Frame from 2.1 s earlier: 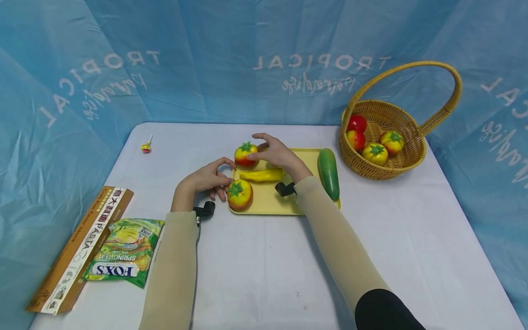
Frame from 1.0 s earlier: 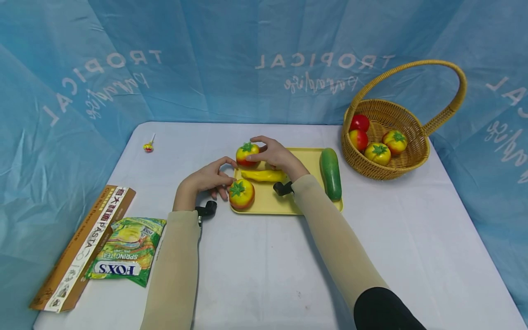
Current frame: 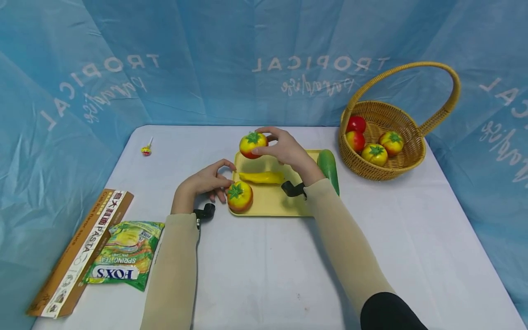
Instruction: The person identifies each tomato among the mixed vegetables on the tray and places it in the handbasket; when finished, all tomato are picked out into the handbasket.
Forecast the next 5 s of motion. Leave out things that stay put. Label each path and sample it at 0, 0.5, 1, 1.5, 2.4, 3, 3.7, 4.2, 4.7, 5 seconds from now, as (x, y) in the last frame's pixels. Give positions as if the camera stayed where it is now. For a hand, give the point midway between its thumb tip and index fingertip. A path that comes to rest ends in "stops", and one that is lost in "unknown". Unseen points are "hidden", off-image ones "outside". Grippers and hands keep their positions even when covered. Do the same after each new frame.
yellow-red tomato: (253, 145) (298, 131) (353, 123) (380, 127) (377, 131) (379, 125) stops
right hand: (249, 141) (294, 126) (350, 121) (375, 123) (377, 126) (378, 125) (365, 106) (295, 125) (252, 162) (243, 173)

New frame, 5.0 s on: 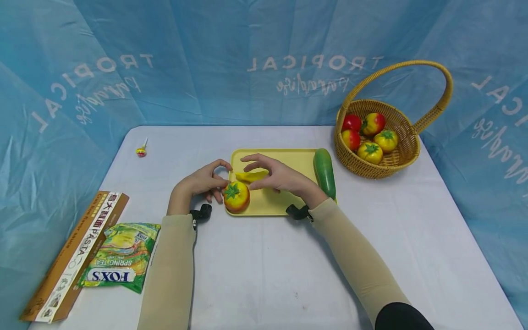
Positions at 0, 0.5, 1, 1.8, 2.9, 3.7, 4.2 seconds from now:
yellow-red tomato: (236, 196) (236, 196) (236, 196) (235, 197) (236, 194) (283, 146) (343, 123)
right hand: (240, 173) (234, 183) (231, 188) (230, 191) (229, 192) (280, 141) (342, 120)

